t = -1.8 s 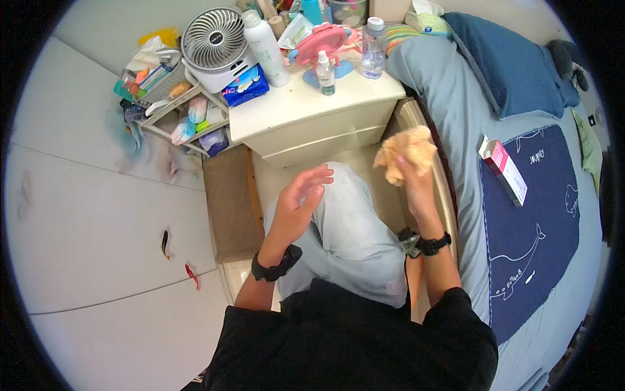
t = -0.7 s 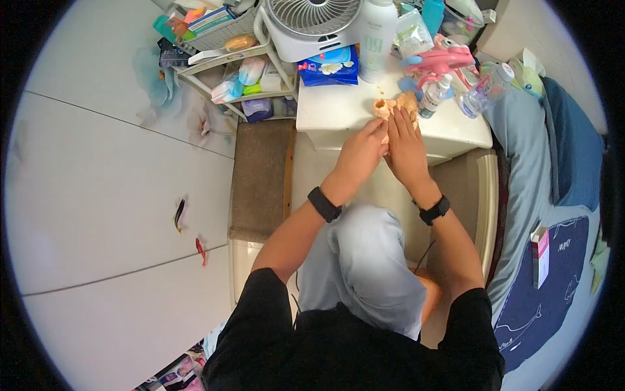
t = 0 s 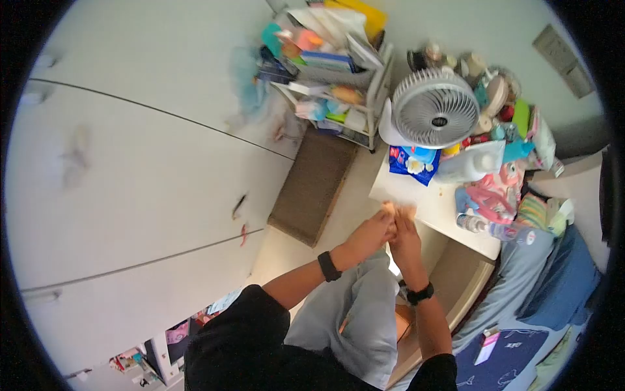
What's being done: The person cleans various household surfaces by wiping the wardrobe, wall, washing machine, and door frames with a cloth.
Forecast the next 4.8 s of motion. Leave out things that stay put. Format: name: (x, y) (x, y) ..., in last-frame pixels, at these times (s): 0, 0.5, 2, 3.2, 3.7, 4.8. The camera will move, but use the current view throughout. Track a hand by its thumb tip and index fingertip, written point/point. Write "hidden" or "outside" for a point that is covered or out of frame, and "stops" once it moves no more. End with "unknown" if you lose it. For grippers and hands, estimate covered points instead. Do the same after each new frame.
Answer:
yellow-orange cleaning cloth: (396, 210) outside hidden hidden (57, 343) (139, 386)
left hand: (393, 235)/(392, 222) outside unknown
right hand: (392, 236)/(396, 214) outside unknown

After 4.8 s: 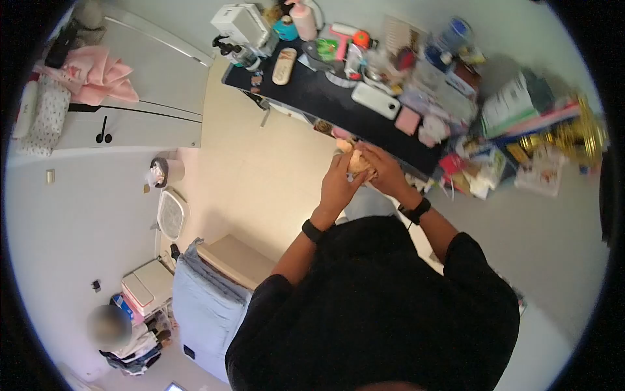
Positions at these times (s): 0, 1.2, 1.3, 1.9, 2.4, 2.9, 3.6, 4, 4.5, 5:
yellow-orange cleaning cloth: (354, 159) (316, 80) (329, 87) (277, 95) (312, 96) (316, 98) (322, 84) (349, 113) (405, 161) (523, 243)
left hand: (366, 175)/(353, 151) (318, 85)/(317, 79) (329, 92)/(328, 85) (282, 100)/(280, 96) (314, 110)/(313, 106) (316, 106)/(315, 103) (323, 92)/(322, 92) (348, 123)/(345, 123) (403, 173)/(400, 171) (515, 254)/(524, 243)
right hand: (365, 174)/(359, 150) (317, 93)/(322, 76) (324, 100)/(333, 83) (283, 107)/(281, 89) (310, 104)/(311, 90) (317, 112)/(319, 95) (323, 96)/(325, 81) (348, 127)/(352, 110) (406, 178)/(410, 161) (510, 257)/(525, 249)

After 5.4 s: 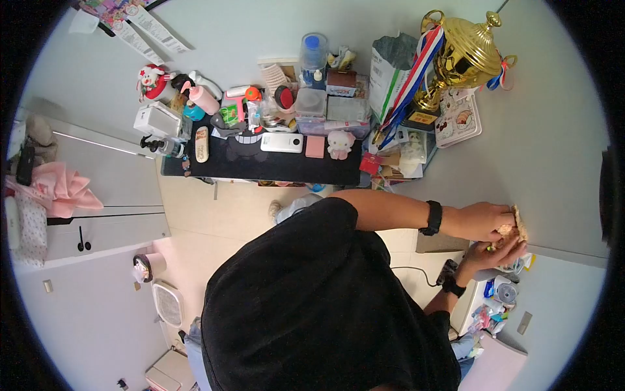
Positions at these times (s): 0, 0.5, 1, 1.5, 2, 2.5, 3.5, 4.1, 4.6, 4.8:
yellow-orange cleaning cloth: (512, 228) (517, 218) (502, 212) (528, 191) (464, 196) (320, 161) (175, 197) (97, 216) (60, 232) (54, 237)
left hand: (501, 241)/(514, 226) (503, 232)/(515, 217) (491, 222)/(497, 210) (518, 202)/(522, 194) (455, 205)/(456, 197) (326, 175)/(323, 165) (173, 197)/(173, 195) (97, 219)/(94, 216) (64, 233)/(59, 233) (56, 237)/(52, 238)
right hand: (495, 233)/(519, 233) (502, 227)/(517, 223) (482, 221)/(498, 216) (504, 207)/(526, 198) (439, 211)/(462, 201) (325, 183)/(326, 159) (180, 197)/(176, 191) (101, 216)/(97, 211) (64, 228)/(56, 227) (58, 233)/(51, 234)

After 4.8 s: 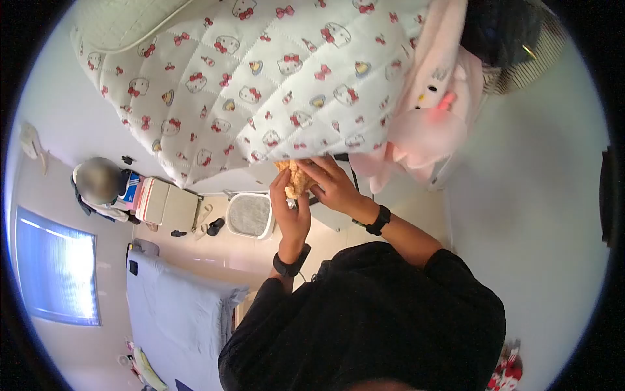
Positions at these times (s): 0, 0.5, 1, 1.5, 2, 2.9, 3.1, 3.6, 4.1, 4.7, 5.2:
yellow-orange cleaning cloth: (296, 178) (300, 187) (321, 188) (307, 192) (309, 192) (321, 207) (309, 220) (280, 277) (251, 255) (306, 335) (374, 366)
white door with black stripes: (337, 166) (337, 166) (337, 166) (337, 166) (337, 166) (337, 166) (337, 166) (363, 247) (313, 219) (293, 289) (415, 258)
left hand: (300, 190)/(289, 173) (309, 188)/(300, 177) (329, 194)/(324, 188) (315, 198)/(308, 192) (317, 196)/(309, 190) (322, 224)/(322, 211) (311, 237)/(312, 216) (285, 288)/(274, 255) (262, 254)/(256, 233) (310, 303)/(295, 266) (374, 350)/(377, 343)
right hand: (311, 186)/(299, 163) (313, 190)/(301, 174) (334, 200)/(323, 183) (316, 195)/(307, 182) (318, 197)/(310, 183) (323, 219)/(325, 203) (306, 229)/(310, 209) (277, 277)/(275, 269) (251, 260)/(241, 249) (304, 322)/(304, 332) (362, 345)/(394, 374)

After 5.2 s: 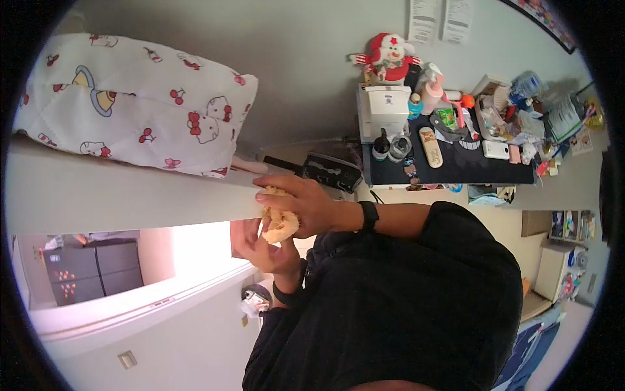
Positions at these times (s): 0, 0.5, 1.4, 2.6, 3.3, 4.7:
yellow-orange cleaning cloth: (278, 217) (294, 188) (294, 174) (169, 162) (195, 166) (117, 151)
white door with black stripes: (156, 198) (146, 181) (130, 187) (152, 119) stops
left hand: (278, 218)/(263, 216) (291, 188)/(278, 187) (296, 181)/(276, 176) (181, 174)/(171, 152) (194, 172)/(192, 157) (121, 154)/(116, 144)
right hand: (273, 229)/(258, 199) (279, 200)/(279, 165) (275, 175)/(280, 152) (166, 155)/(155, 146) (206, 171)/(194, 159) (120, 150)/(113, 142)

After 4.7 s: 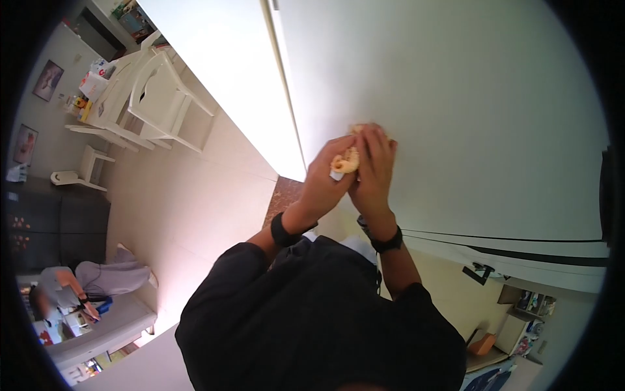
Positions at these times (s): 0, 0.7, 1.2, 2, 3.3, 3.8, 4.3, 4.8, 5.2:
yellow-orange cleaning cloth: (349, 156) (351, 141) (284, 105) (262, 80) (194, 75) (209, 62) (204, 79) (204, 87) (219, 66)
left hand: (354, 169)/(352, 139) (353, 145)/(348, 122) (283, 108)/(278, 90) (255, 90)/(258, 71) (201, 81)/(194, 74) (210, 62)/(207, 53) (202, 79)/(193, 72) (204, 88)/(201, 85) (216, 67)/(212, 59)
right hand: (356, 159)/(360, 135) (351, 157)/(353, 139) (285, 123)/(282, 103) (260, 88)/(260, 66) (194, 85)/(185, 68) (210, 72)/(201, 55) (204, 95)/(195, 76) (204, 102)/(197, 85) (225, 88)/(216, 65)

